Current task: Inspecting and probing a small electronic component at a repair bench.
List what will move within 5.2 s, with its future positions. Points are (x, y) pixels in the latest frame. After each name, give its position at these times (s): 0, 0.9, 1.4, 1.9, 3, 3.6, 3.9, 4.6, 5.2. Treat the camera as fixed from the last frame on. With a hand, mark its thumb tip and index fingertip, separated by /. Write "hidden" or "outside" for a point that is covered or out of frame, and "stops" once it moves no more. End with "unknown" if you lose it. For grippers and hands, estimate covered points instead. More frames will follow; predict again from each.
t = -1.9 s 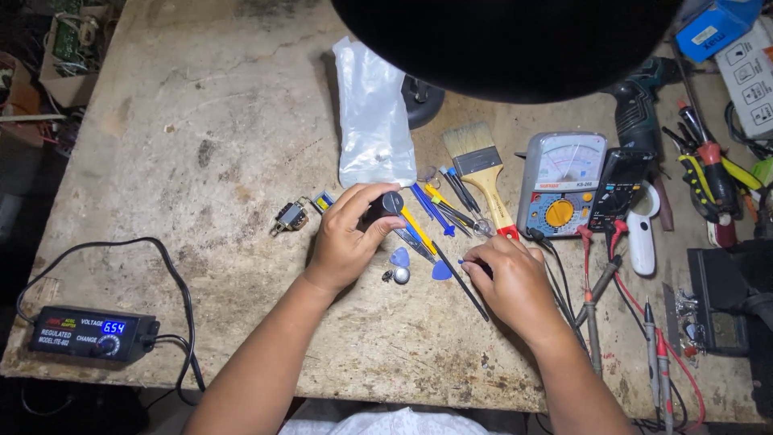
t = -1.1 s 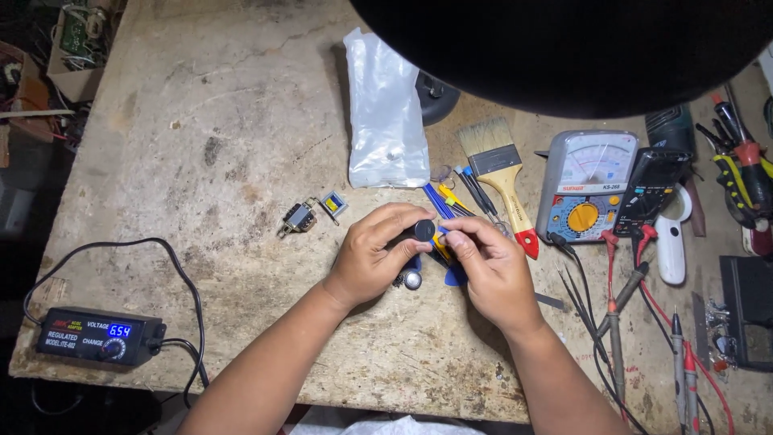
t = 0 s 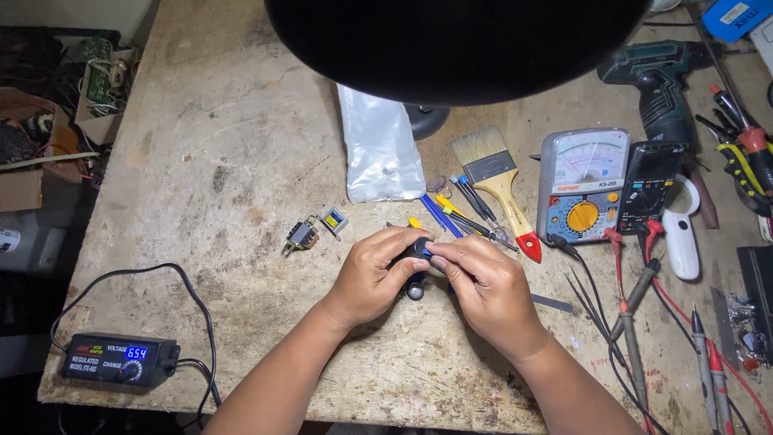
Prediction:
black cylindrical device: (418, 249) (422, 254) (417, 250) (417, 257) (350, 235) (346, 258) (376, 248) (435, 238) (428, 253)
blue plastic pry stick: (430, 254) (439, 248) (443, 245) (482, 246) (479, 257) stops
left hand: (428, 257)/(432, 235) (432, 261)/(434, 240) (425, 256)/(429, 232) (431, 271)/(429, 240) (341, 229)/(358, 218) (347, 232)/(358, 258) (347, 221)/(373, 222) (421, 259)/(416, 225) (424, 270)/(414, 245)
right hand: (436, 255)/(423, 248) (441, 255)/(427, 250) (454, 245)/(435, 237) (459, 237)/(458, 238) (439, 379)/(435, 357) (514, 337)/(516, 318) (412, 308)/(423, 261) (451, 253)/(461, 215) (424, 270)/(434, 238)

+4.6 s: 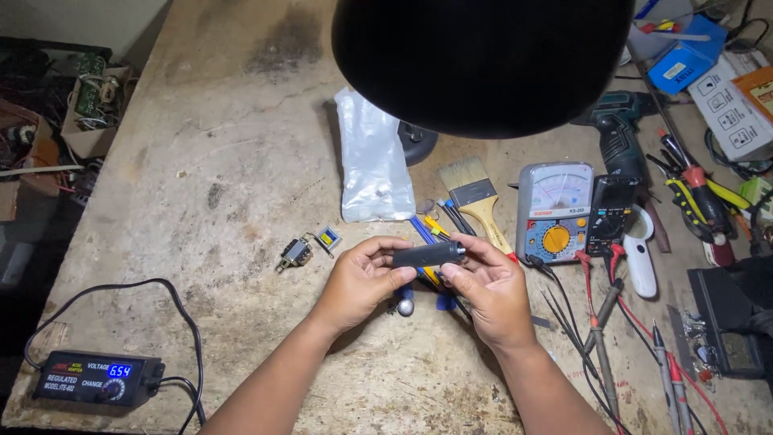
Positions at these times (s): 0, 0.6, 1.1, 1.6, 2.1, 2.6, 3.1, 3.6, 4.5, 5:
black cylindrical device: (428, 255) (421, 268) (416, 279) (415, 282) (418, 265) (407, 264) (398, 262) (402, 263) (424, 260) (424, 278)
left hand: (414, 274)/(409, 243) (417, 285)/(408, 261) (418, 280)/(406, 264) (420, 280)/(407, 265) (420, 282)/(421, 259) (409, 262)/(406, 242) (398, 258)/(394, 232) (392, 249)/(401, 235) (418, 276)/(412, 250) (421, 281)/(423, 253)
right hand: (442, 268)/(452, 234) (417, 285)/(427, 255) (416, 287)/(417, 264) (417, 288)/(415, 266) (420, 279)/(424, 253) (411, 284)/(414, 258) (406, 286)/(411, 264) (408, 290)/(414, 291) (440, 267)/(442, 246) (413, 289)/(418, 259)

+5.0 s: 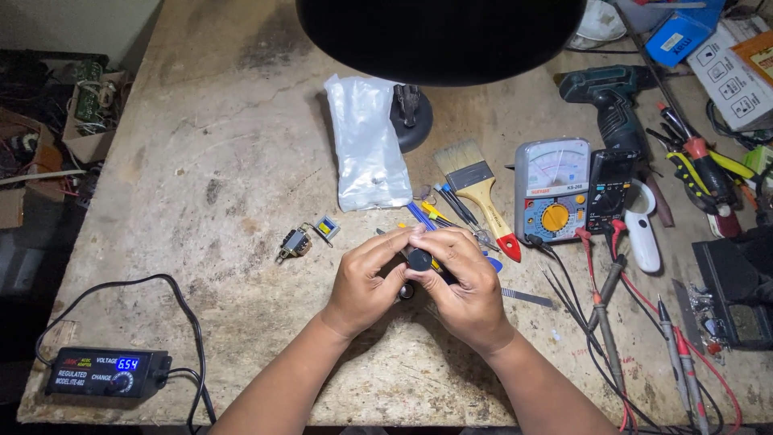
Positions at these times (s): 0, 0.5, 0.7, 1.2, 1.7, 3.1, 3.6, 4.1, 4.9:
black cylindrical device: (418, 259) (421, 252) (417, 253) (376, 227) (381, 313) (359, 305) stops
flat metal spudger: (523, 296) (523, 296) (523, 296) (519, 289) (486, 286) (369, 295) (364, 299) (360, 297) hidden
left hand: (417, 262)/(417, 234) (417, 261)/(423, 235) (405, 262)/(419, 229) (380, 234)/(387, 215) (393, 322)/(395, 294) (368, 315)/(360, 292) stops
right hand: (406, 269)/(410, 238) (407, 262)/(420, 233) (403, 268)/(420, 237) (557, 319)/(552, 305) (487, 295)/(493, 292) (397, 308)/(389, 300) (391, 310)/(384, 305) (398, 309)/(384, 302) (399, 311)/(383, 303)

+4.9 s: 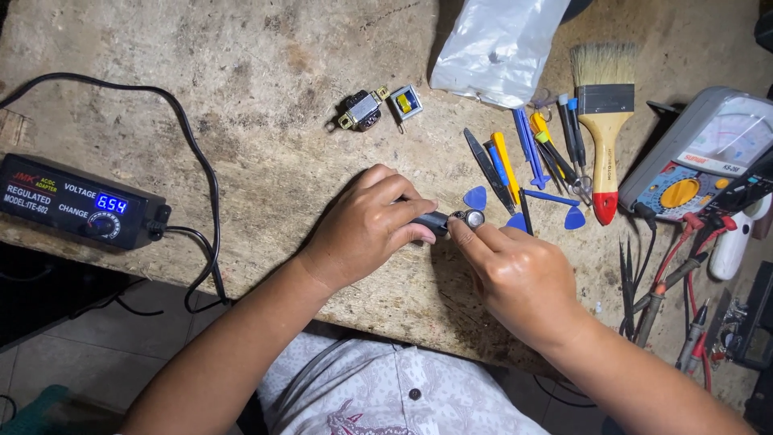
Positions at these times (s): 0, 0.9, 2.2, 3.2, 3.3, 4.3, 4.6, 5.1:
black cylindrical device: (429, 224) (418, 222) (466, 237) (426, 215) (425, 216) (428, 204) (445, 187) (539, 158)
flat metal spudger: hidden hidden (500, 245) hidden hidden (525, 255) (569, 272) (604, 276)
left hand: (435, 237)/(432, 210) (430, 237)/(425, 210) (479, 234)/(478, 225) (457, 186)/(420, 217) (455, 185)/(418, 218) (454, 196)/(436, 203) (458, 189)/(459, 198) (548, 163)/(556, 171)
right hand: (476, 247)/(457, 229) (464, 251)/(444, 220) (500, 270)/(496, 238) (451, 247)/(443, 210) (451, 247)/(442, 209) (520, 267)/(507, 246) (563, 279)/(559, 263) (628, 182)/(617, 175)

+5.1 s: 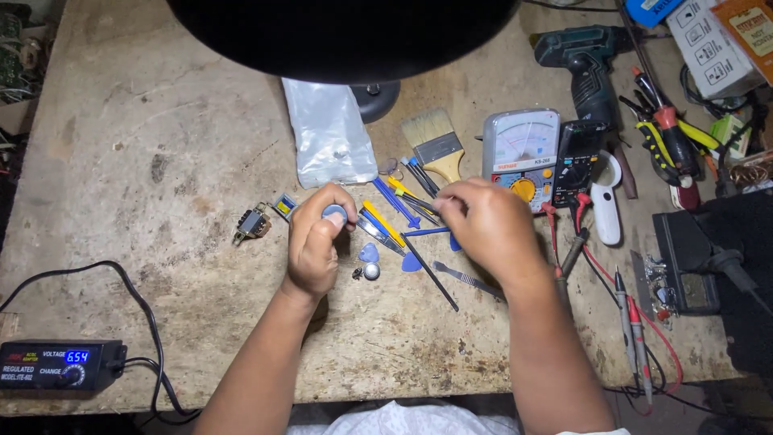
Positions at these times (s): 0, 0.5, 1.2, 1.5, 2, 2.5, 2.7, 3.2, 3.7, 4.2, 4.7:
black cylindrical device: (333, 217) (332, 223) (401, 222) (400, 228) (407, 229) (407, 226) (405, 225) (387, 222) stops
left hand: (338, 219)/(354, 220) (320, 206)/(354, 224) (400, 246)/(398, 196) (401, 242)/(396, 210) (402, 244)/(401, 213) (401, 241)/(399, 209) (403, 243)/(393, 207) (387, 222)/(380, 199) (387, 222)/(382, 205) (381, 214)/(390, 195) (388, 225)/(377, 199)
right hand: (445, 204)/(439, 201) (413, 217)/(413, 209) (400, 234)/(406, 208) (395, 241)/(401, 208) (398, 243)/(408, 218) (399, 243)/(411, 221) (400, 238)/(403, 212) (391, 250)/(395, 217) (381, 248)/(382, 228) (380, 252)/(393, 227) (378, 256)/(388, 228)

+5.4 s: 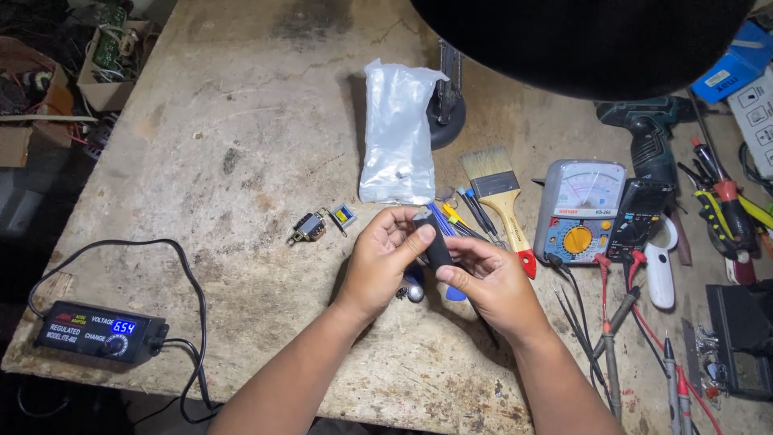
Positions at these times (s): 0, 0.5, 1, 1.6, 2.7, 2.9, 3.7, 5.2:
black cylindrical device: (434, 240) (436, 238) (439, 233) (451, 259) (453, 259) (453, 258) (456, 226) (454, 244)
left hand: (433, 229)/(423, 220) (418, 213)/(417, 214) (426, 223)/(415, 213) (465, 264)/(459, 247) (464, 266)/(453, 248) (466, 266)/(454, 245) (423, 226)/(431, 203) (464, 257)/(454, 221)
right hand: (435, 275)/(437, 240) (465, 248)/(453, 234) (475, 239)/(453, 231) (471, 252)/(464, 243) (464, 249)/(456, 246) (476, 241)/(459, 239) (473, 249)/(485, 219) (456, 257)/(461, 236)

